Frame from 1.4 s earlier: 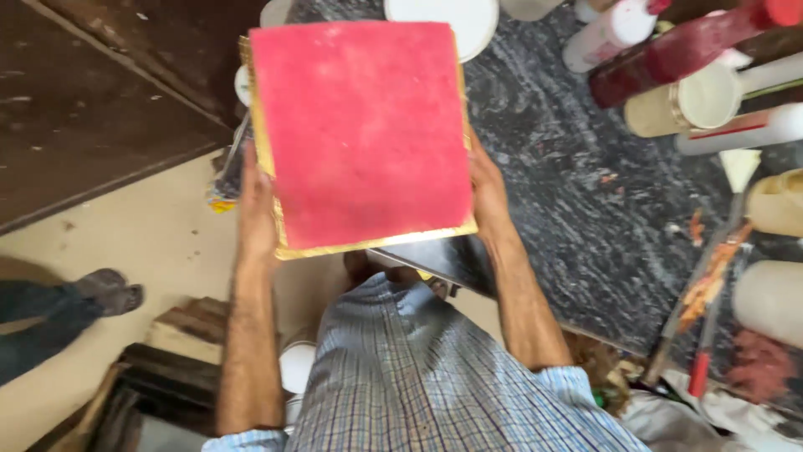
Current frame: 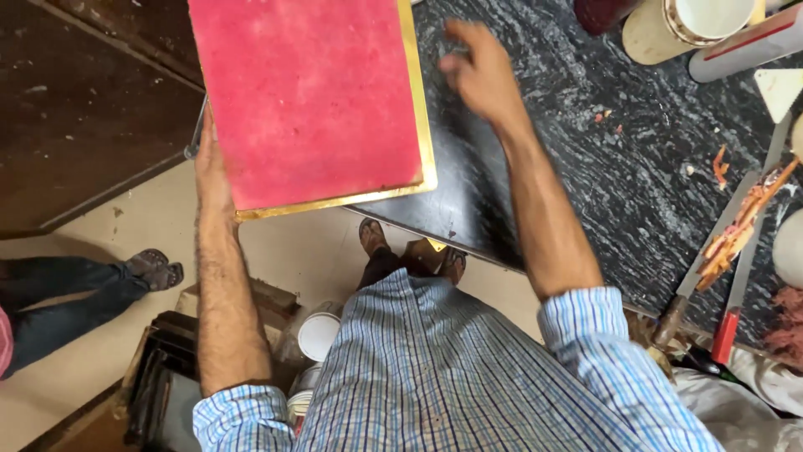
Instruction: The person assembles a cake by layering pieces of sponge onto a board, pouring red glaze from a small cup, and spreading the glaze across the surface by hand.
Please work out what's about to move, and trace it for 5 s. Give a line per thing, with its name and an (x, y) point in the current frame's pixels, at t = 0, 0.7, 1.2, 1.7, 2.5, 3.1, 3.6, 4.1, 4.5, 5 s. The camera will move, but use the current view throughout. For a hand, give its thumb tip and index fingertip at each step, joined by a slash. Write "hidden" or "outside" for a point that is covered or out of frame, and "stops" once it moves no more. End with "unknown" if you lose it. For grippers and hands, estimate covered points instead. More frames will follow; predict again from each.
square red sponge cake on gold board: (311, 90) (282, 75) (278, 71) (307, 85) (252, 78) (262, 81) (253, 90) (239, 79) (238, 78) (262, 74)
left hand: (219, 125)/(212, 98) (200, 182)/(211, 154) (288, 206)/(245, 160) (245, 225)/(263, 180) (210, 216)/(239, 174) (254, 244)/(248, 176) (252, 247)/(241, 188) (169, 216)/(184, 164) (249, 182)/(150, 148) (218, 122)/(141, 79)
right hand: (459, 69)/(453, 39) (470, 147)/(457, 101) (416, 179)/(383, 145) (477, 198)/(446, 159) (480, 85)/(494, 36) (365, 213)/(345, 187) (305, 225)/(254, 213) (457, 162)/(459, 142) (425, 48)/outside (356, 18)/outside

